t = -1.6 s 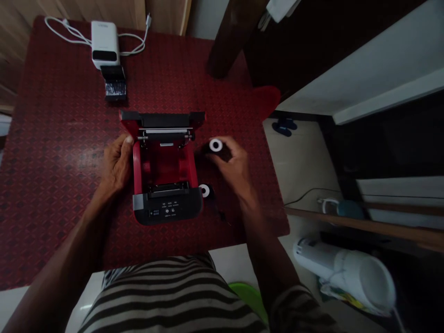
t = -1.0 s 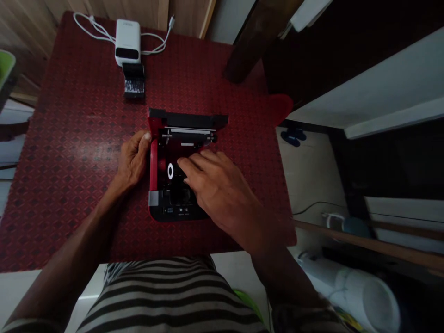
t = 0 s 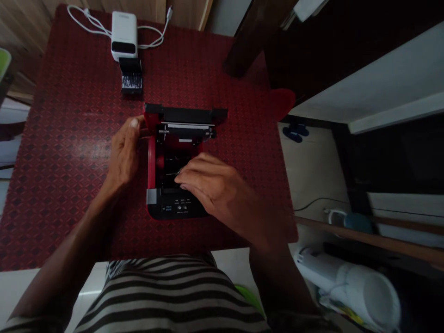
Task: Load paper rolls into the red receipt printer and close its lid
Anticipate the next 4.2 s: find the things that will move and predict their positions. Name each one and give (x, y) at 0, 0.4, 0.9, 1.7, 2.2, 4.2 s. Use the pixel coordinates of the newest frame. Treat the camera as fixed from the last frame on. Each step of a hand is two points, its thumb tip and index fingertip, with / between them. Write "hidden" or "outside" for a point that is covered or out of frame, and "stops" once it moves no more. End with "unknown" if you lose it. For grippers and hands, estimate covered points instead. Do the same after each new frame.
black paper roll with white end: (176, 166) (176, 175) hidden hidden hidden (258, 137)
left hand: (135, 108)/(158, 120) (153, 124)/(159, 128) (161, 175)/(155, 147) (154, 194)/(149, 158) (157, 188)/(150, 156) (153, 115)/(148, 145)
right hand: (186, 180)/(174, 191) (193, 192)/(175, 194) (191, 196)/(177, 196) (199, 223)/(210, 212) (191, 210)/(208, 191) (245, 142)/(251, 129)

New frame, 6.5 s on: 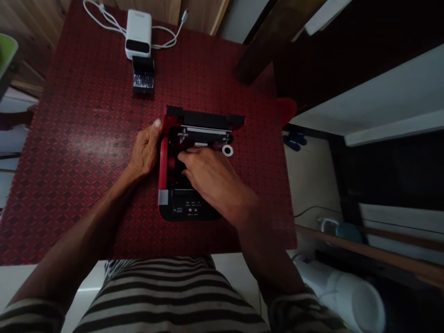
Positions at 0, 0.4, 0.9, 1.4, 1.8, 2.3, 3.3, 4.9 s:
black paper roll with white end: (182, 166) (186, 168) (187, 168) (192, 175) hidden hidden hidden (182, 169)
left hand: (166, 114)/(160, 145) (167, 116)/(160, 145) (155, 108)/(169, 135) (175, 124)/(181, 107) (176, 175)/(168, 145) (170, 177)/(163, 149) (168, 190)/(163, 159) (152, 134)/(163, 141)
right hand: (188, 163)/(178, 170) (196, 182)/(181, 189) (197, 176)/(190, 188) (207, 206)/(191, 208) (206, 206)/(193, 211) (210, 208)/(203, 199) (200, 214)/(211, 191) (191, 159)/(178, 156)

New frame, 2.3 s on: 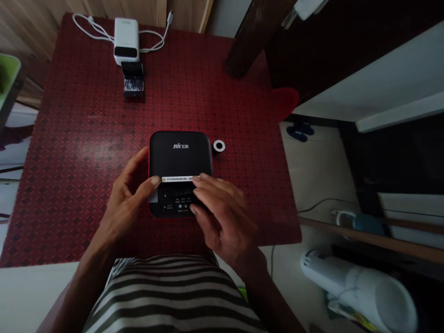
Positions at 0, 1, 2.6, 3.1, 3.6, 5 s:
black paper roll with white end: (218, 147) (218, 147) (218, 147) (218, 147) (218, 147) (275, 160)
black paper roll with white end: hidden hidden (173, 167) (171, 160) (274, 182) (218, 183)
left hand: (158, 176)/(152, 149) (158, 188)/(152, 159) (141, 136)/(154, 142) unknown
right hand: (198, 204)/(189, 195) (195, 211)/(203, 188) (181, 157)/(170, 155) (173, 157)/(165, 160) (251, 190)/(264, 174) (257, 169)/(258, 151)

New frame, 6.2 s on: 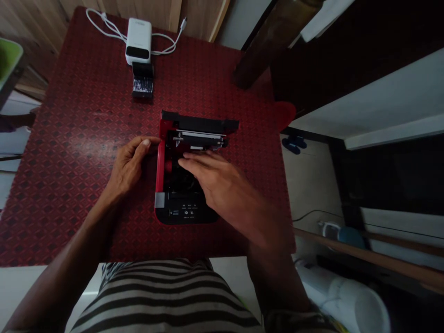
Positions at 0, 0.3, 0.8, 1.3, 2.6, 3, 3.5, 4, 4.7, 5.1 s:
black paper roll with white end: (182, 171) (184, 169) hidden hidden hidden (186, 169) (179, 167) (177, 166) (273, 144) (226, 160)
left hand: (151, 139)/(160, 145) (143, 117)/(166, 119) (164, 161)/(158, 136) (166, 179)/(161, 150) (161, 193)/(160, 162) (159, 195)/(157, 163) (153, 132)/(156, 136) (155, 132)/(161, 145) (159, 132)/(152, 152) (160, 132)/(157, 148)
right hand: (198, 171)/(172, 169) (188, 190)/(177, 201) (191, 209)/(172, 207) (192, 203)/(176, 204) (196, 214)/(213, 193) (195, 220)/(213, 194) (183, 165)/(172, 166) (182, 166)/(172, 163) (259, 145)/(271, 141) (214, 164)/(221, 156)

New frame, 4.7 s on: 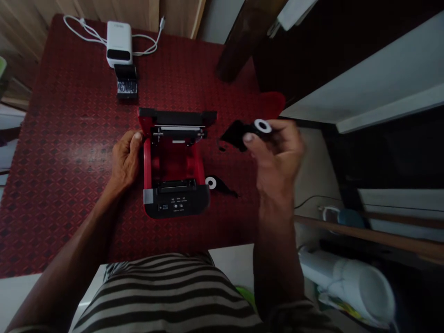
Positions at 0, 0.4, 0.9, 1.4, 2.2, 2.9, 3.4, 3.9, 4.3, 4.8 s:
black paper roll with white end: (253, 132) (213, 153) stops
black paper roll with white end: (211, 183) (211, 183) (212, 184) (255, 189) (170, 168) stops
left hand: (144, 131)/(141, 152) (144, 131)/(146, 148) (146, 131)/(144, 149) (144, 133)/(148, 149) (145, 134)/(152, 144) (149, 134)/(152, 144) (123, 92)/(157, 119) (157, 176)/(152, 146) (156, 176)/(150, 147) (151, 191)/(144, 159)
right hand: (241, 135)/(253, 130) (204, 159)/(210, 150) (217, 190)/(210, 180) (237, 196)/(236, 177) (170, 163)/(165, 169) (176, 179)/(167, 186) (184, 180)/(176, 190) (188, 193)/(178, 195) (183, 198)/(176, 193) (183, 216)/(204, 181)

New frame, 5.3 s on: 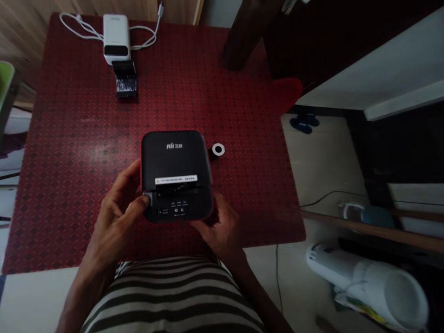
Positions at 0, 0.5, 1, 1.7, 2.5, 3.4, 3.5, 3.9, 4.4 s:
black paper roll with white end: (216, 151) (216, 151) (216, 151) (216, 151) (216, 151) (307, 190) (278, 213) (173, 167) (169, 167)
black paper roll with white end: (174, 167) (174, 167) (171, 169) (170, 164) (212, 191) (210, 193) (210, 193) hidden hidden
left hand: (153, 192)/(146, 159) (138, 182)/(141, 158) (141, 132)/(143, 158) (139, 134)/(142, 159) (145, 131)/(140, 160) (142, 134)/(143, 158) stops
right hand: (186, 211)/(200, 185) (208, 204)/(209, 175) (174, 173)/(167, 173) (174, 166)/(167, 167) (210, 199)/(201, 184) (257, 179)/(263, 152) (240, 195)/(243, 164) (181, 169)/(172, 174) (178, 159)/(170, 171)

